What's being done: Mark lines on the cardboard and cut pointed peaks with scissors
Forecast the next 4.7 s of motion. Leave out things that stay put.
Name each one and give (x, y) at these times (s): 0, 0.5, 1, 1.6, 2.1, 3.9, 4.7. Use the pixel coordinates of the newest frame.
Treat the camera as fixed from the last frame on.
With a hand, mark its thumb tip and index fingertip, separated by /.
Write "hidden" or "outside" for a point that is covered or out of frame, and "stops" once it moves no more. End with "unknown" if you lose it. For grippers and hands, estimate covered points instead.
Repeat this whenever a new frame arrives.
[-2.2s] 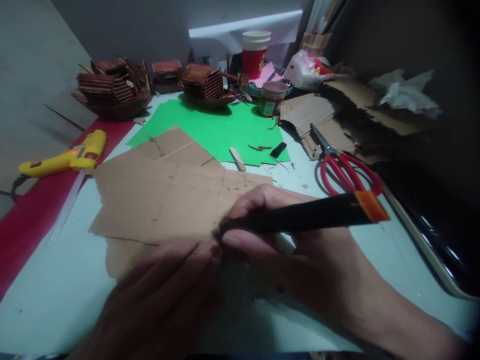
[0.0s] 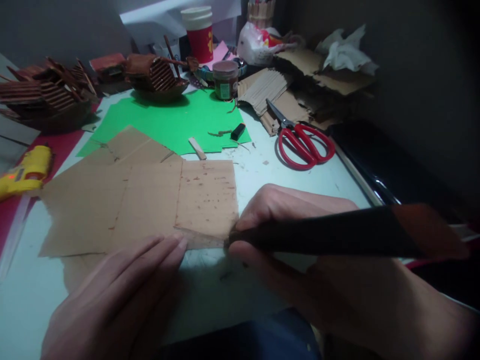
black pen with orange end: (345, 233) (390, 259) (310, 259) (293, 282) (324, 275) (345, 243) (396, 260)
left hand: (203, 282)/(206, 237) (158, 286)/(177, 248) (164, 281)/(181, 245) (160, 284)/(184, 249) (163, 284)/(186, 250) (170, 286)/(182, 246) (161, 286)/(188, 249)
right hand: (238, 246)/(239, 254) (267, 259)/(274, 257) (298, 301)/(290, 231) (269, 265)/(256, 252) (283, 280)/(274, 242) (238, 247)/(232, 250) (273, 248)/(276, 253)

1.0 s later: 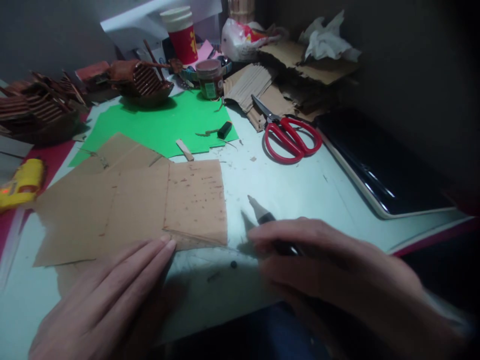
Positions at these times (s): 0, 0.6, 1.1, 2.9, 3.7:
black pen with orange end: (289, 252) (277, 276) (301, 267) (320, 234) (366, 247)
right hand: (279, 295)/(267, 226) (254, 260)/(240, 248) (264, 274)/(251, 238) (220, 245)/(213, 248) (251, 243)/(256, 248)

